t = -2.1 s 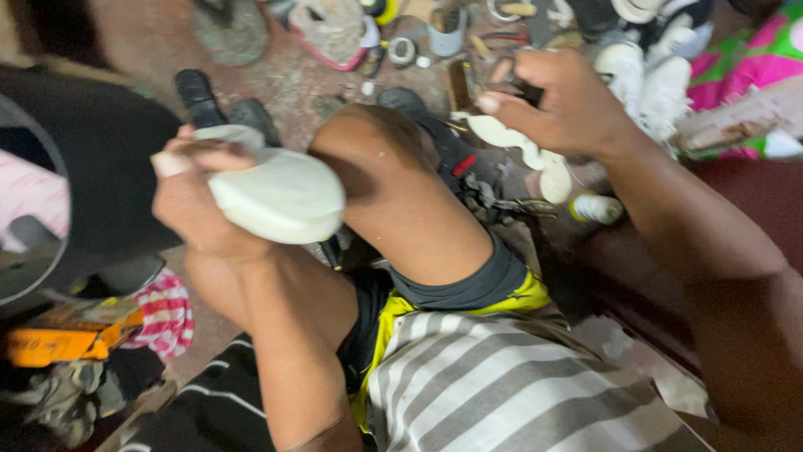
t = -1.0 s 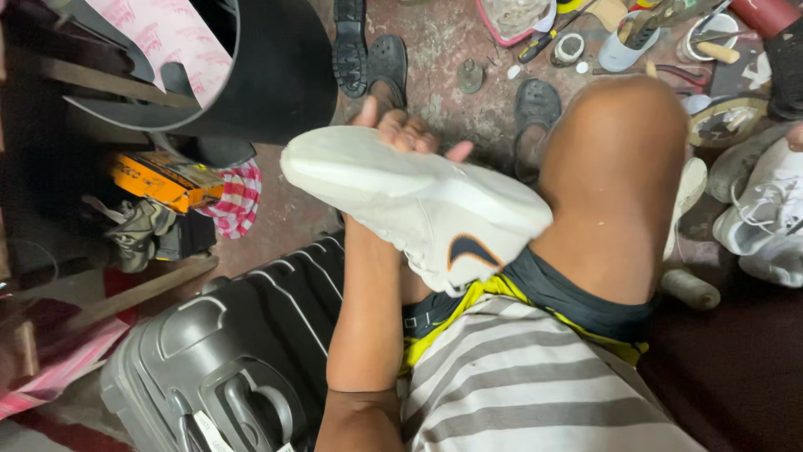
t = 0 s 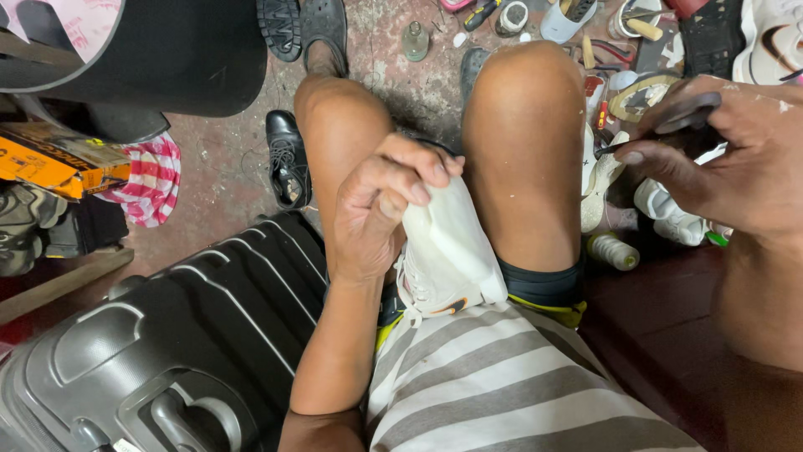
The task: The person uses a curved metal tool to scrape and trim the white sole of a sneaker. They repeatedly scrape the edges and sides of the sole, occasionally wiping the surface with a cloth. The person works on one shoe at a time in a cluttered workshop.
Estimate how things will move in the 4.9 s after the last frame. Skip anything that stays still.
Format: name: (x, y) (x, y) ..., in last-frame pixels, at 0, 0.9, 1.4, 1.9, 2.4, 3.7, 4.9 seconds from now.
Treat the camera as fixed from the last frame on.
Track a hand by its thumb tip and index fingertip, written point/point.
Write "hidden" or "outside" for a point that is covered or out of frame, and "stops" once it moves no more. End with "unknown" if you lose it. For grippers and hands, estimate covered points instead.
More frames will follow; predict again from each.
white sneaker with swoosh logo: (442, 245) (449, 242) (459, 240) (453, 229) (486, 220) (518, 234) (393, 201)
dark metal scissors: (684, 118) (593, 157) (619, 169) (639, 158) (587, 177) (666, 178) (656, 130)
left hand: (393, 203)/(420, 199) (406, 155)/(442, 155) (426, 158)/(458, 157) (482, 244)/(439, 134) (531, 256)/(477, 110) (570, 286)/(570, 161) (269, 81)/(310, 84)
right hand: (616, 150)/(645, 129) (500, 193)/(506, 177) (521, 210)/(540, 193) (561, 183)/(598, 160) (506, 223)/(545, 141) (557, 231)/(608, 189) (609, 147)/(639, 153)

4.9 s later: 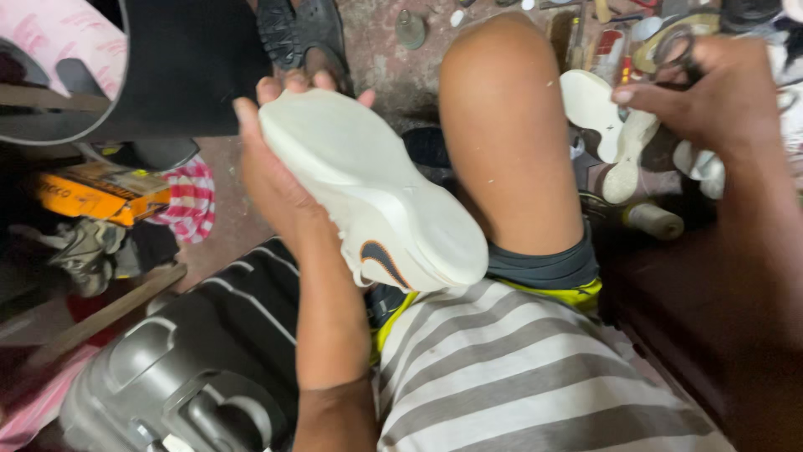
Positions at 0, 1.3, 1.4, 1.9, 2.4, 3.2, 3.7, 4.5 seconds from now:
white sneaker with swoosh logo: (370, 195) (430, 54) (430, 58) (441, 79) (436, 82) (427, 62) (421, 54) (421, 54)
dark metal scissors: (678, 65) (569, 169) (568, 166) hidden hidden hidden hidden hidden
small off-white cloth: hidden hidden hidden hidden hidden (541, 125) (526, 82) (500, 73)
left hand: (235, 99)/(274, 93) (375, 58)/(383, 69) (381, 63)/(386, 73) (395, 80)/(403, 85) (385, 85)/(399, 93) (420, 102)/(418, 92) (399, 100)/(407, 112) (503, 95)/(492, 89)
right hand: (622, 94)/(660, 95) (558, 165)/(570, 176) (557, 166)/(567, 176) (572, 164)/(587, 169) (546, 169)/(553, 169) (544, 125)/(541, 129) (527, 84)/(524, 84) (497, 53)/(491, 56)

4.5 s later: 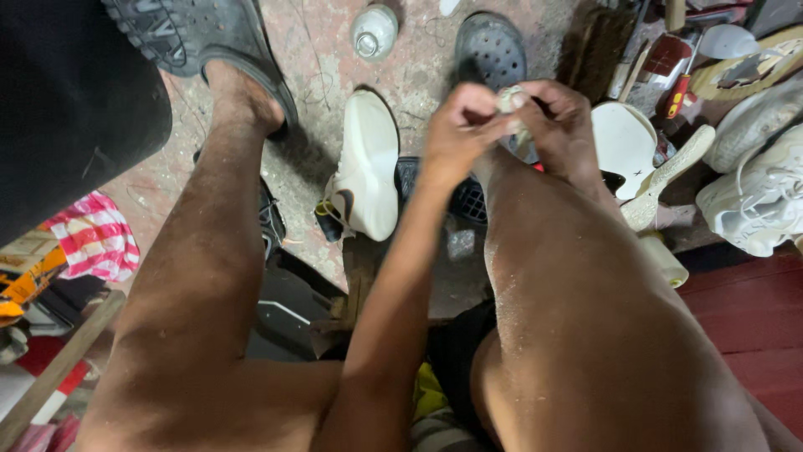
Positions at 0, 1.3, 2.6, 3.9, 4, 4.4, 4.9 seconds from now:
white sneaker with swoosh logo: (366, 166) (366, 166) (366, 166) outside outside outside outside
small off-white cloth: (512, 103) (418, 33) (588, 132) outside outside outside outside
small clear glass bottle: (373, 31) (392, 81) (335, 5) stops
left hand: (512, 121)/(496, 107) (413, 98)/(387, 60) (346, 66)/(293, 46) outside outside outside outside
right hand: (509, 93)/(499, 91) (421, 27)/(411, 21) (598, 118)/(591, 119) outside outside outside outside

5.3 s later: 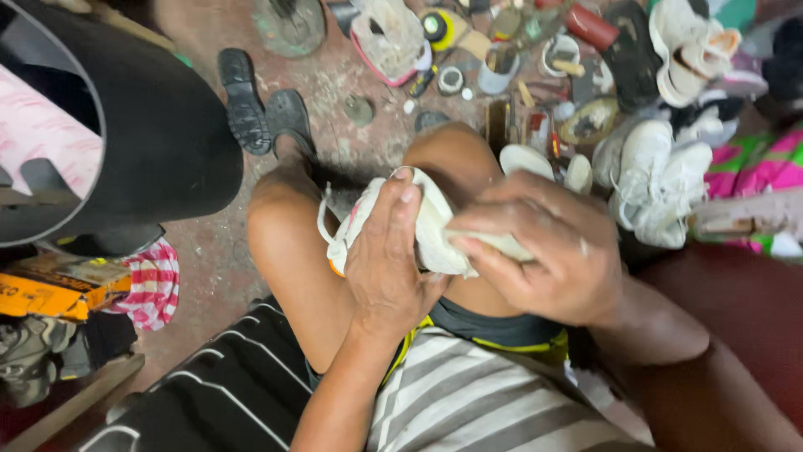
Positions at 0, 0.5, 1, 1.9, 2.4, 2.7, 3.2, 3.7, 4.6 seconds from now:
white sneaker with swoosh logo: (408, 226) (404, 253) (398, 261) (437, 241) (427, 231) (415, 225) (401, 243) (355, 232) (354, 242)
dark metal scissors: hidden hidden hidden hidden hidden hidden (569, 184) (573, 192) (548, 202)
small off-white cloth: (489, 244) (526, 300) (465, 276) (540, 169) hidden hidden hidden hidden hidden
left hand: (461, 245)/(405, 191) (491, 309)/(429, 273) (494, 316)/(434, 291) (463, 274)/(406, 238) (475, 291)/(416, 248) (486, 333)/(403, 248) (398, 233)/(410, 217) (407, 232)/(410, 207) (410, 233)/(414, 212)
right hand: (454, 245)/(456, 223) (505, 311)/(501, 298) (458, 291)/(454, 272) (529, 168)/(529, 162) (527, 215)/(551, 204) (531, 216)/(542, 210) (564, 171)/(565, 180) (533, 195)/(551, 191) (463, 265)/(492, 238)

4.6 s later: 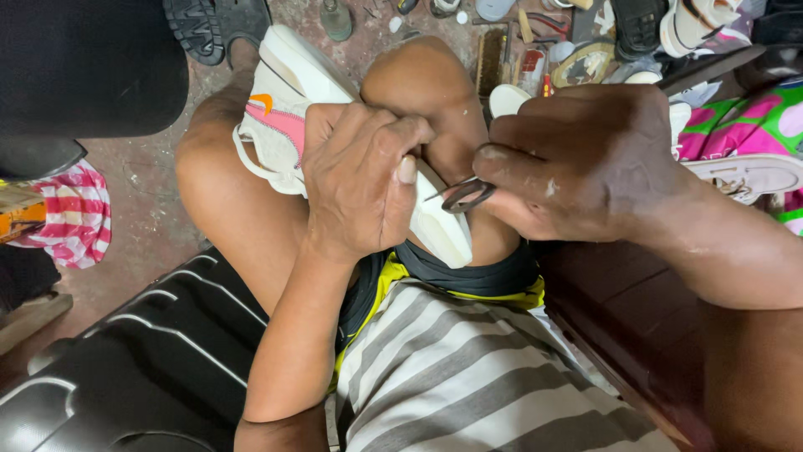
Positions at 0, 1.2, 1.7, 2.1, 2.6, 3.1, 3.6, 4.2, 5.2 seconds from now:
white sneaker with swoosh logo: (351, 144) (360, 143) (370, 141) (373, 142) (382, 143) (371, 141) (380, 142) stops
dark metal scissors: (577, 136) (590, 157) (597, 157) (607, 158) (588, 146) (604, 160) (601, 155) (605, 163) (615, 149)
left hand: (414, 151)/(423, 125) (420, 141)/(430, 118) (415, 128)/(431, 109) (410, 121)/(427, 105) (406, 119)/(422, 101) (397, 111)/(414, 97) (400, 111)/(419, 99) (394, 99)/(414, 92) (381, 66)/(406, 80)
right hand: (465, 202)/(504, 172) (475, 218)/(499, 179) (481, 228)/(501, 192) (483, 232)/(505, 195) (495, 219)/(506, 179) (487, 229)/(512, 194) (485, 227)/(514, 188) (486, 222)/(526, 190) (484, 212)/(533, 176)

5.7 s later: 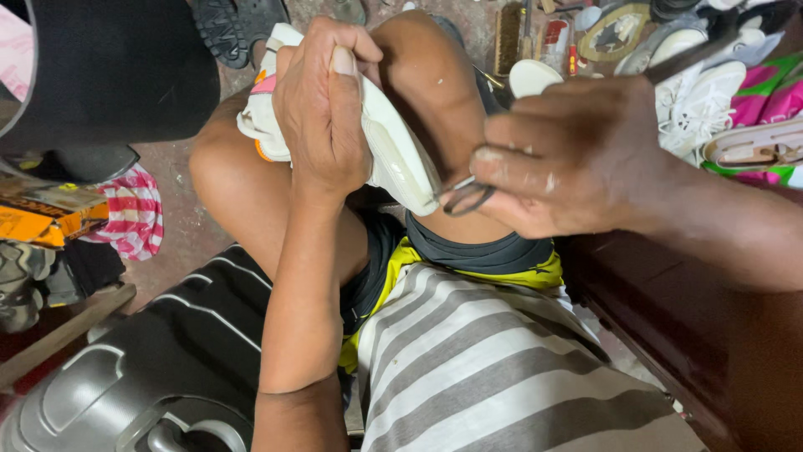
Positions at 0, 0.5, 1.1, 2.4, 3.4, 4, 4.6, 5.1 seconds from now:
white sneaker with swoosh logo: (349, 126) (350, 131) (343, 136) (369, 159) (369, 158) (369, 159) (368, 158) (355, 162)
dark metal scissors: (577, 126) (534, 78) (561, 111) (552, 127) (542, 113) (548, 103) (548, 115) (553, 118)
left hand: (341, 56)/(372, 64) (367, 96)/(385, 87) (359, 82)/(380, 78) (341, 67)/(371, 95) (351, 82)/(402, 130) (344, 63)/(396, 128) (344, 57)/(396, 116) (286, 36)/(364, 120)
right hand: (460, 205)/(503, 168) (429, 150)/(468, 98) (472, 187)/(483, 143) (452, 187)/(500, 136) (439, 206)/(488, 147) (440, 187)/(478, 127) (432, 188)/(498, 138) (430, 187)/(493, 123)

